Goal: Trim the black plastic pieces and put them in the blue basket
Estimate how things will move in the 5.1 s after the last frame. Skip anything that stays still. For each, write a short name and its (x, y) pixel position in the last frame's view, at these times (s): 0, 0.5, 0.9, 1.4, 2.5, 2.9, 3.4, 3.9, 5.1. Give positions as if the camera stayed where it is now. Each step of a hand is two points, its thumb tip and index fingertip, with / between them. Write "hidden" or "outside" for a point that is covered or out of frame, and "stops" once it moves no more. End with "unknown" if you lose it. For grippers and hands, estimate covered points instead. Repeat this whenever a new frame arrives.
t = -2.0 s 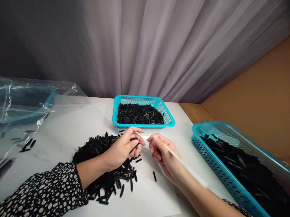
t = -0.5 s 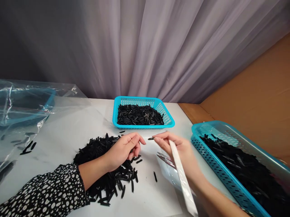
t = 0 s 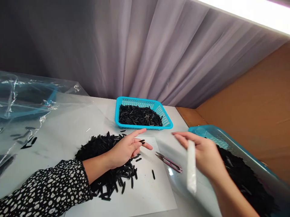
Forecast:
white-handled trimming knife: (192, 165) (168, 167) (172, 168) (174, 171) (190, 154) (179, 164) (187, 160) (181, 172) (194, 169)
small black plastic piece: (142, 142) (143, 139) (144, 141) (146, 140) (145, 138) (147, 139) (147, 140) (148, 139) (141, 140)
left hand: (145, 142)/(146, 131) (145, 137)/(148, 139) (145, 136)/(142, 138) (144, 132)/(137, 137) (144, 136)/(138, 140) (145, 137)/(139, 141) (145, 137)/(140, 141) (141, 145)/(142, 138) (143, 142)/(140, 147)
right hand: (175, 137)/(172, 138) (146, 138)/(146, 145) (145, 140)/(143, 145) (147, 140)/(144, 140) (156, 134)/(155, 145) (150, 138)/(147, 144) (151, 138)/(153, 149) (151, 139)/(147, 139) (157, 138)/(150, 134)

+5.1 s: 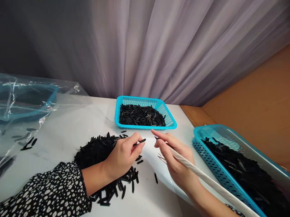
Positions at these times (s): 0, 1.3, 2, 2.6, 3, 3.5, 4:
white-handled trimming knife: (202, 175) (171, 186) (171, 178) (183, 158) (160, 176) (174, 176) (173, 177)
small black plastic piece: (141, 141) (145, 144) (143, 140) (139, 141) (140, 145) (150, 140) (147, 141)
left hand: (143, 143)/(140, 149) (143, 145)/(139, 153) (144, 141)/(143, 146) (143, 142)/(145, 129) (144, 148)/(143, 126) (147, 138)/(142, 142) (145, 140)/(141, 148)
right hand: (158, 140)/(151, 135) (151, 152)/(147, 155) (157, 136)/(150, 139) (153, 132)/(148, 138) (144, 145)/(141, 146) (153, 138)/(152, 142) (152, 139)/(145, 139)

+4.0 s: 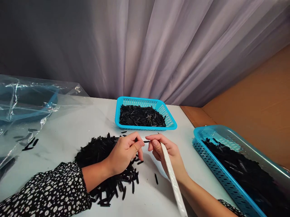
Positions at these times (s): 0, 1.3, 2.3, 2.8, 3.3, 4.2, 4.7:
white-handled trimming knife: (173, 177) (173, 128) (178, 180) (167, 184) (176, 178) (177, 180) (170, 183)
right hand: (152, 139)/(145, 140) (157, 107)/(154, 116) (150, 149)/(151, 154) (151, 151)/(146, 158) (153, 150)/(153, 155) (151, 150)/(150, 155) (152, 151)/(149, 159)

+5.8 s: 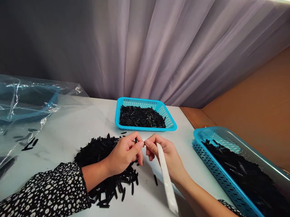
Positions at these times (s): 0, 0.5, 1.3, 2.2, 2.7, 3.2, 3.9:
white-handled trimming knife: (166, 177) (177, 176) (169, 149) (212, 143) (179, 171) (170, 176) (168, 176)
small black plastic piece: (144, 143) (146, 142) (152, 124) hidden hidden hidden hidden
small black plastic piece: hidden hidden (137, 134) (140, 135) (143, 141) (147, 140) (147, 141)
left hand: (146, 142)/(140, 148) (146, 140)/(140, 146) (141, 134)/(146, 140) (143, 136)/(148, 145) (145, 142)/(141, 157) (136, 151)/(138, 143) (142, 133)/(142, 143)
right hand: (144, 140)/(148, 151) (147, 140)/(149, 150) (153, 123)/(151, 127) (217, 140)/(218, 140) (150, 137)/(147, 137) (149, 140)/(147, 140) (148, 142)/(148, 141)

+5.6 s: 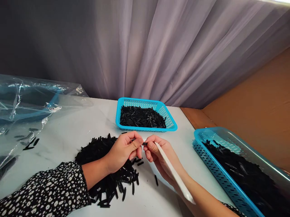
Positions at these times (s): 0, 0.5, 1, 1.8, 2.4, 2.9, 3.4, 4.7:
white-handled trimming knife: (173, 171) (177, 162) (182, 154) (173, 174) (173, 174) (175, 173) (178, 172) (192, 159)
small black plastic piece: (145, 143) (145, 144) (141, 139) (144, 139) (143, 137) (145, 137) (144, 139) (145, 144)
left hand: (147, 137)/(141, 145) (147, 137)/(142, 146) (142, 134)/(142, 134) (140, 131)/(139, 137) (143, 136)/(137, 138) (144, 137)/(138, 138) (146, 138)/(139, 141) (146, 137)/(139, 146)
right hand: (147, 141)/(146, 145) (148, 139)/(146, 147) (151, 133)/(147, 137) (147, 139)/(144, 139) (148, 139)/(145, 136) (150, 137)/(149, 134) (145, 138)/(146, 144) (148, 138)/(150, 152)

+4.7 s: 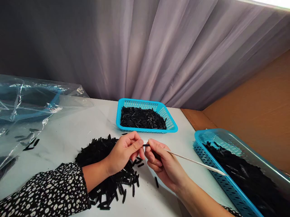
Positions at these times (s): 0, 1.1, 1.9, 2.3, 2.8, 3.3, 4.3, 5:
white-handled trimming knife: (193, 162) (172, 214) (174, 181) (173, 182) (164, 182) (181, 183) (186, 181) (204, 173)
small black plastic piece: (157, 182) (158, 179) (149, 144) (147, 144) (147, 145) (150, 143) (151, 139) (154, 141)
left hand: (147, 139)/(140, 147) (144, 139)/(142, 139) (147, 145)/(151, 144) (144, 142)/(144, 143) (145, 141)/(144, 144) (142, 138)/(143, 131) (143, 149)/(146, 151) (141, 153)/(142, 157)
right hand: (149, 139)/(151, 154) (158, 183)/(154, 177) (150, 142)/(150, 149) (149, 143)/(148, 147) (149, 147)/(145, 145) (152, 142)/(149, 147) (154, 139)/(154, 145) (158, 139)/(161, 149)

